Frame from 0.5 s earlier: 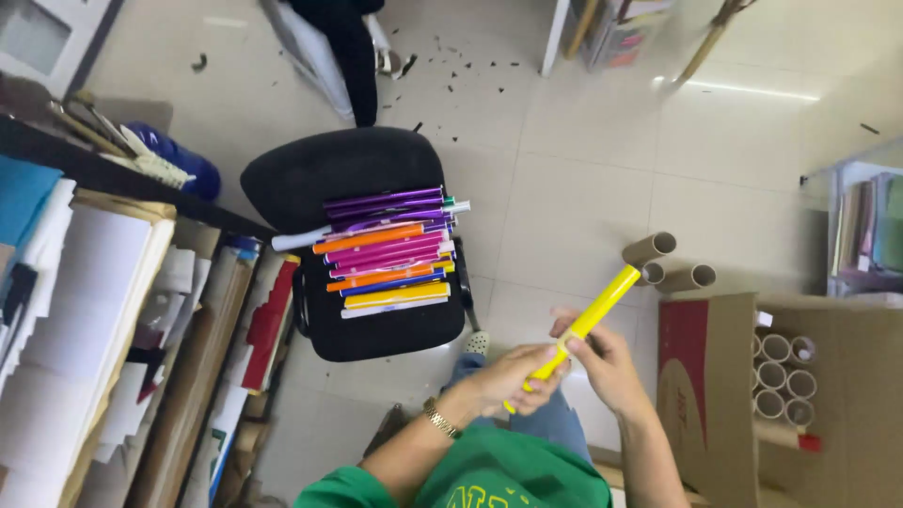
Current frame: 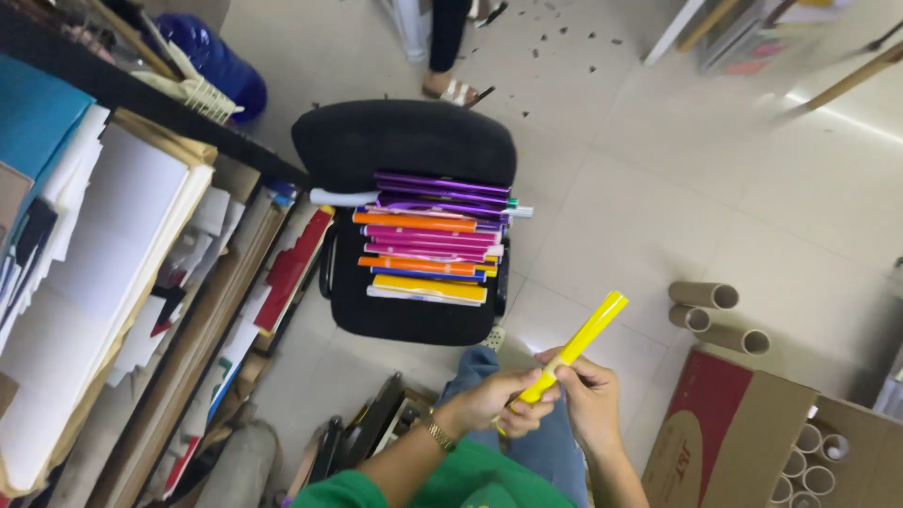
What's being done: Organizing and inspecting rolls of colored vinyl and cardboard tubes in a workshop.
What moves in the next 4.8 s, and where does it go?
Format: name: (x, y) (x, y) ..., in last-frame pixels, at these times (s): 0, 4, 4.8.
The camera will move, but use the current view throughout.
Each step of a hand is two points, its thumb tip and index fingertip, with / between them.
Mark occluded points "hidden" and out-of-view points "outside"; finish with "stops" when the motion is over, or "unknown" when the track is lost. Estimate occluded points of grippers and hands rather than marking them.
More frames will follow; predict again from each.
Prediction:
right hand: (555, 366)/(545, 362) outside outside

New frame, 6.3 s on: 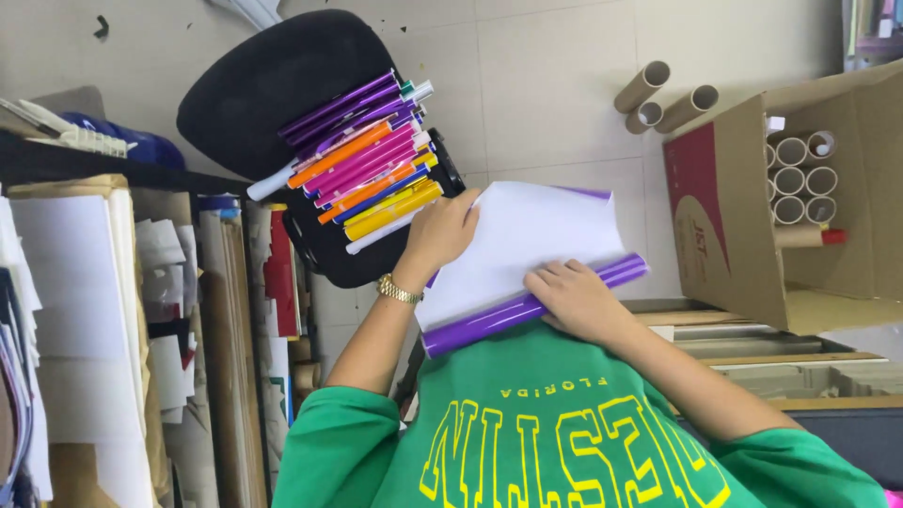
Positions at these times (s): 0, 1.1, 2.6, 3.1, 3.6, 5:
purple vinyl roll with white backing: (529, 282) (512, 275) (525, 288) (525, 282) (528, 279) (528, 267)
left hand: (476, 212)/(481, 199) (490, 312)/(493, 284) (508, 320)/(512, 292) (501, 306)/(507, 288) (509, 288)/(511, 290) (505, 292)/(508, 285)
right hand: (549, 316)/(533, 287) (544, 314)/(545, 288) (528, 320)/(537, 301) (540, 312)/(545, 296) (529, 315)/(535, 307) (532, 300)/(530, 281)

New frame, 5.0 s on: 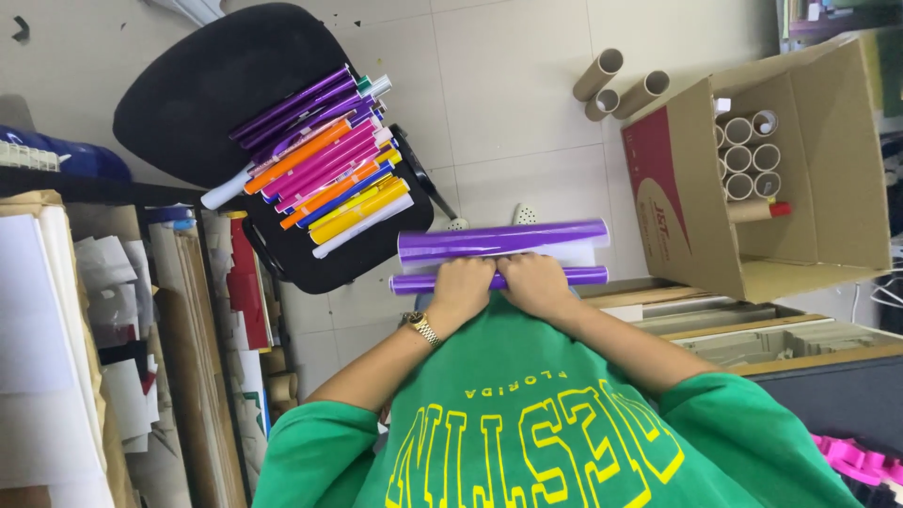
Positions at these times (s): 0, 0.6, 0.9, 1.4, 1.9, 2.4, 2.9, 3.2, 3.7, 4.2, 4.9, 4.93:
purple vinyl roll with white backing: (501, 257) (503, 263) (499, 263) (504, 262) (506, 268) (505, 269) (497, 217) (475, 215) (504, 230) (486, 171) (446, 92) (439, 95)
left hand: (480, 284)/(482, 276) (487, 294)/(493, 265) (493, 289)/(485, 271) (495, 293)/(495, 261) (493, 277)/(492, 265) (486, 279)/(486, 267) (444, 244)/(435, 180) (520, 235)/(506, 231) (498, 251)/(491, 243) (514, 208)/(515, 181) (393, 24)/(383, 41) (389, 27)/(379, 41)
right hand: (507, 290)/(505, 271) (507, 293)/(513, 269) (515, 283)/(507, 264) (522, 273)/(509, 249) (522, 271)/(515, 255) (521, 272)/(510, 252) (492, 269)/(491, 265) (469, 281)/(464, 274) (805, 151)/(645, 17) outside/(787, 31) (657, 244)/(635, 222) (649, 242)/(628, 224)

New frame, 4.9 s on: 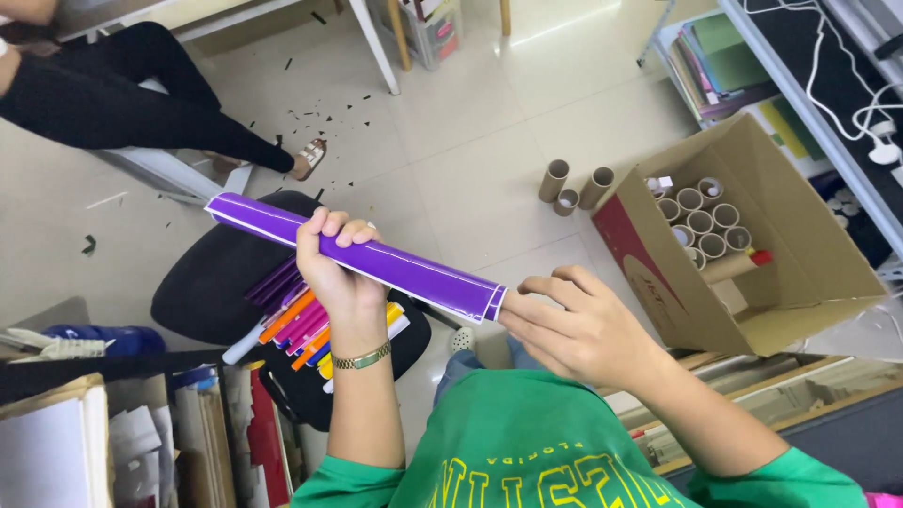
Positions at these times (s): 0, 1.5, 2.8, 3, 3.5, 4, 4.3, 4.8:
purple vinyl roll with white backing: (356, 255) (282, 292) (314, 322) (307, 310) (320, 302) (404, 297) (417, 301) (350, 282)
left hand: (327, 216)/(323, 225) (260, 257)/(271, 279) (280, 296)/(308, 310) (266, 292)/(308, 301) (253, 329)/(315, 303) (255, 292)/(238, 294) (263, 313)/(264, 297) (375, 289)/(371, 264)
right hand: (514, 328)/(501, 317) (460, 404)/(448, 368) (453, 376)/(444, 332) (456, 421)/(420, 382) (487, 319)/(451, 338) (552, 307)/(534, 295) (558, 301)/(541, 278) (448, 416)/(449, 398)

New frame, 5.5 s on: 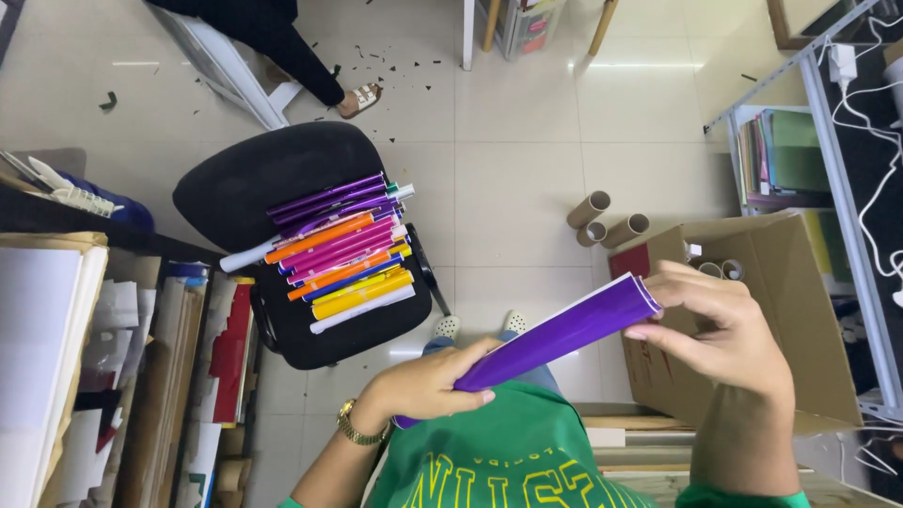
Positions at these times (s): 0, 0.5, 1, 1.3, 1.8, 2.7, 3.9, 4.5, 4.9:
purple vinyl roll with white backing: (536, 346) (557, 261) (562, 267) (531, 265) (539, 267) (510, 262) (479, 281) (558, 297) (546, 318)
left hand: (490, 398)/(508, 366) (419, 300)/(399, 259) (434, 290)/(417, 262) (387, 270)/(396, 285) (400, 273)/(409, 293) (387, 277)/(387, 290) (337, 274)/(354, 317) (385, 274)/(371, 280) (515, 345)/(512, 315)
right hand: (628, 336)/(629, 315) (723, 253)/(714, 278) (716, 275)/(700, 303) (698, 274)/(670, 273) (677, 265)/(672, 285) (632, 274)/(627, 269) (601, 289)/(594, 271) (692, 273)/(687, 259) (653, 251)/(627, 259)

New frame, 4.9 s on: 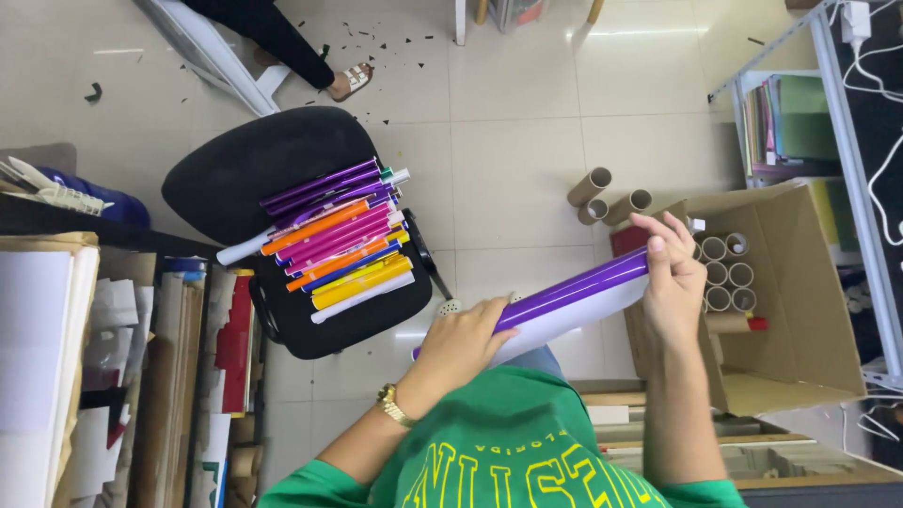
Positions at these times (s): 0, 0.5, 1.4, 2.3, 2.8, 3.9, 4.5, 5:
purple vinyl roll with white backing: (543, 306) (534, 351) (529, 339) (610, 348) (642, 301) (595, 261) (511, 315) (533, 368)
small piece of masking tape: hidden hidden hidden hidden outside (682, 290) (602, 268) (519, 294)
left hand: (513, 334)/(509, 303) (498, 373)/(508, 409) (523, 366)/(520, 360) (609, 320)/(622, 358) (637, 291)/(636, 317) (591, 300)/(608, 308) (574, 342)/(576, 328) (523, 377)/(529, 389)
right hand: (654, 234)/(627, 243) (645, 285)/(619, 283) (606, 247)/(606, 279) (676, 272)/(671, 285) outside (679, 330)/(679, 303) (612, 330)/(606, 277) (540, 363)/(526, 300)

